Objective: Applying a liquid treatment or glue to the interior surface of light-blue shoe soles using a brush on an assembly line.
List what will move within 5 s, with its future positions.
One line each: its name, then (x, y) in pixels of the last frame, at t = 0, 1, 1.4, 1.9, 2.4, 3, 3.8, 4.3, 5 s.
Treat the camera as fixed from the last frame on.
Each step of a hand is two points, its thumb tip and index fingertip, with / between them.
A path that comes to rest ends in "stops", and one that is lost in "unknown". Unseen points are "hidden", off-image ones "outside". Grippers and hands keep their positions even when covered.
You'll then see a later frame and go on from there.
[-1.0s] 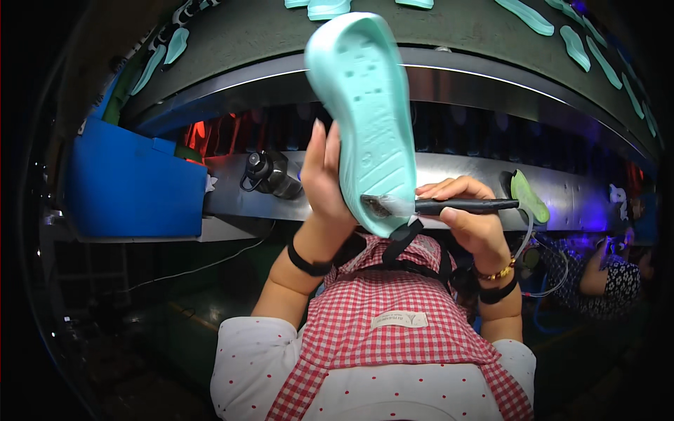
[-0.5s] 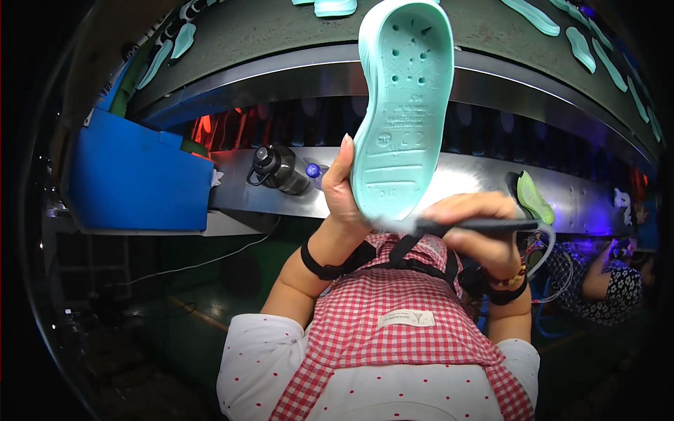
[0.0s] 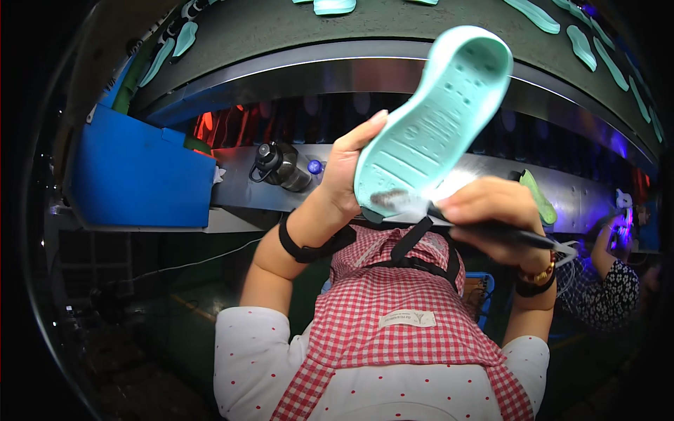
light-blue shoe sole: (434, 124) (420, 154) (364, 138) (201, 22) stops
light-blue shoe sole: hidden hidden outside outside hidden hidden (380, 156) (430, 202) (418, 184)
black glue brush with tube: (463, 219) (472, 165) (486, 198) (507, 175) (520, 199) (508, 188) (501, 186) (475, 165) (485, 207)
left hand: (378, 114)/(419, 121) (386, 149)/(416, 151) (319, 138)/(360, 133) outside (331, 14)/(317, 2) outside (330, 136)/(404, 140) (392, 168)/(447, 170) (373, 151)/(434, 148)
right hand: (453, 244)/(451, 231) (466, 168)/(461, 154) (491, 209)/(485, 191) (514, 182)/(508, 169) (522, 201)/(519, 191) (509, 192)/(506, 180) (508, 190)/(507, 170) (465, 166)/(463, 154) (468, 214)/(463, 195)

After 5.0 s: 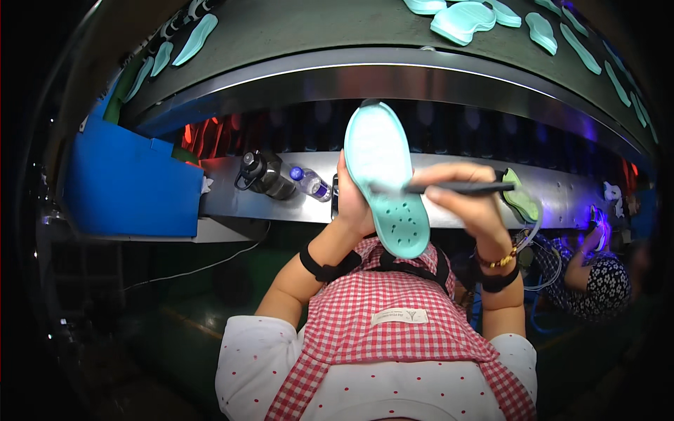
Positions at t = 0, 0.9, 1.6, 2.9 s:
light-blue shoe sole: (385, 179) (325, 133) (424, 171) (362, 187)
black glue brush with tube: (442, 188) (428, 193) (430, 237) (401, 209)
left hand: (343, 151)/(398, 146) (261, 143)/(333, 106) (381, 156)/(409, 163) (312, 156)/(376, 144)
right hand: (426, 196)/(420, 179) (425, 204)/(419, 186) (422, 250)/(414, 239) (398, 215)/(397, 202)

